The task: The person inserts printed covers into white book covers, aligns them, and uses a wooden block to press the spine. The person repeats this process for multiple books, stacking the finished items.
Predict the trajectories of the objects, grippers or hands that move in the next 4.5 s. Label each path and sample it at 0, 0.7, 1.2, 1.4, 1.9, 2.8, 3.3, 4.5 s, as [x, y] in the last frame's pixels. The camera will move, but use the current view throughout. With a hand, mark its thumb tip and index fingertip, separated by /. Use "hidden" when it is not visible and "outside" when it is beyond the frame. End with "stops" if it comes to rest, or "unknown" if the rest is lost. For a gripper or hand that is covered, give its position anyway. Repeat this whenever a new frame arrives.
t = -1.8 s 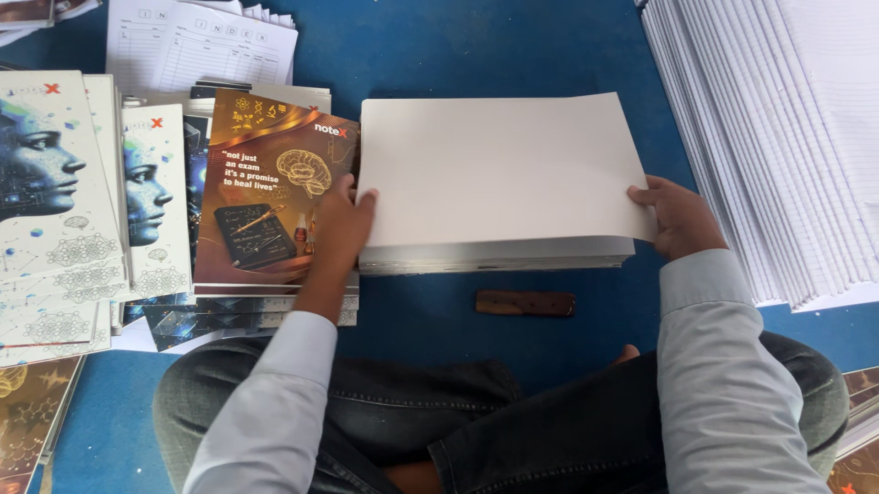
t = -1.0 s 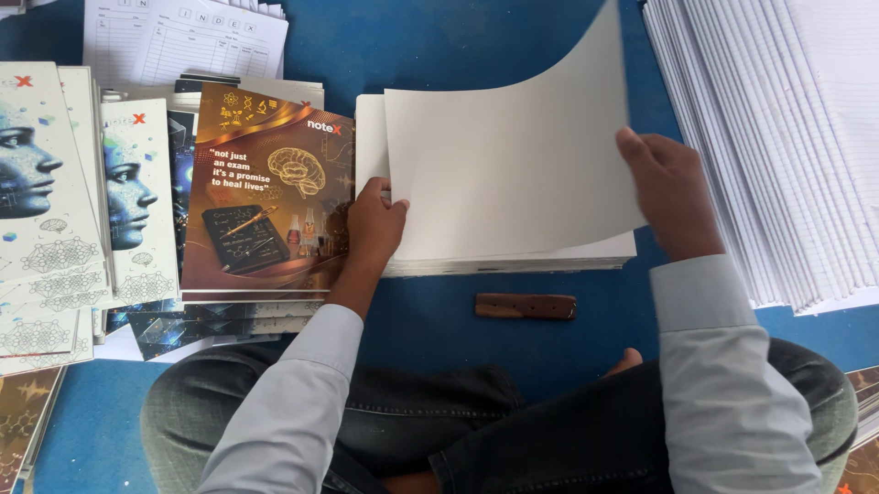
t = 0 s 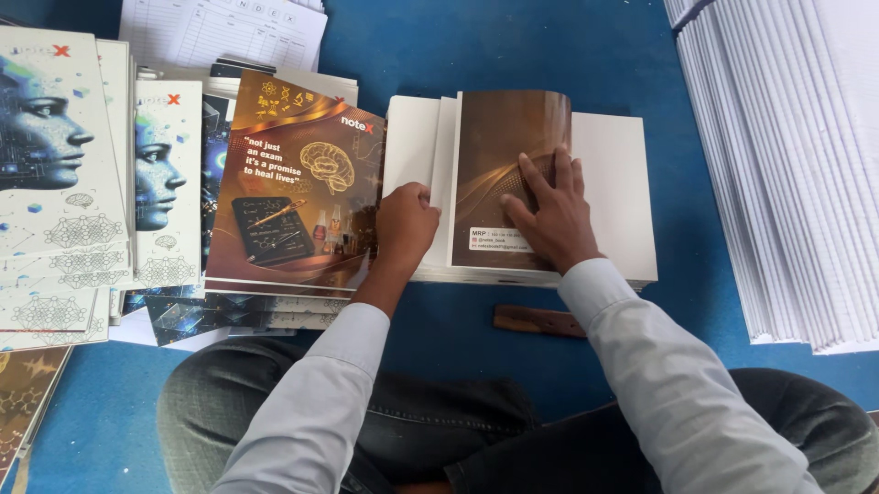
wooden block: [540, 321] [540, 321] [540, 321] [540, 321] [540, 321] [540, 321] [531, 321] [549, 166]
left hand: [434, 211]/[428, 194] [437, 206]/[433, 198] [436, 208]/[433, 198] [434, 206]/[432, 196] [433, 203]/[440, 172] [471, 212]/[476, 175] [471, 209]/[481, 175] [471, 250]/[481, 166]
right hand: [503, 201]/[520, 156] [491, 200]/[505, 157] [487, 203]/[501, 160] [487, 205]/[499, 164] [484, 206]/[497, 166] [501, 215]/[510, 185] [542, 328]/[540, 312] [557, 173]/[550, 147]

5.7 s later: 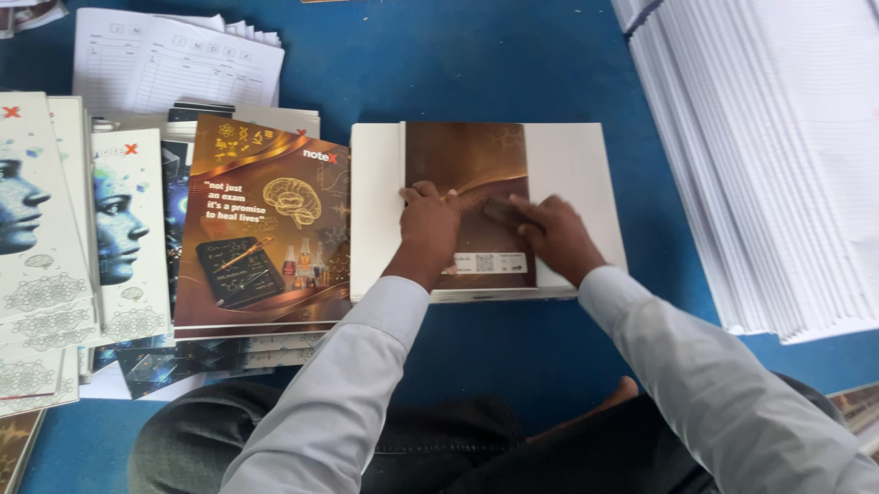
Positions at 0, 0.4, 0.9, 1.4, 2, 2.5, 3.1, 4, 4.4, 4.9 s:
brown printed notebook cover with white inside: [467, 202] [467, 204] [467, 201] [471, 201] [418, 137] [276, 201] [272, 226] [266, 229] stops
brown printed notebook cover with white inside: [570, 172] [570, 172] [570, 172] [570, 172] [570, 172] [570, 172] [504, 212] [523, 202] [515, 204] [487, 196]
wooden block: [515, 218] [522, 261] [516, 309] [526, 308] stops
left hand: [447, 272]/[450, 189] [449, 275]/[451, 191] [451, 275]/[452, 192] [500, 269]/[473, 212] [423, 216]/[400, 147] [225, 242]/[187, 185] [243, 234]/[205, 185] [383, 225]/[377, 214] [404, 229]/[397, 219] [407, 227]/[399, 210]
right hand: [525, 228]/[513, 199] [534, 273]/[518, 244] [527, 308]/[521, 301] [532, 222]/[526, 234] [547, 225]/[566, 208] [560, 241]/[621, 228] [605, 213]/[633, 203] [649, 179]/[649, 174] [611, 158]/[601, 153] [507, 213]/[499, 181]

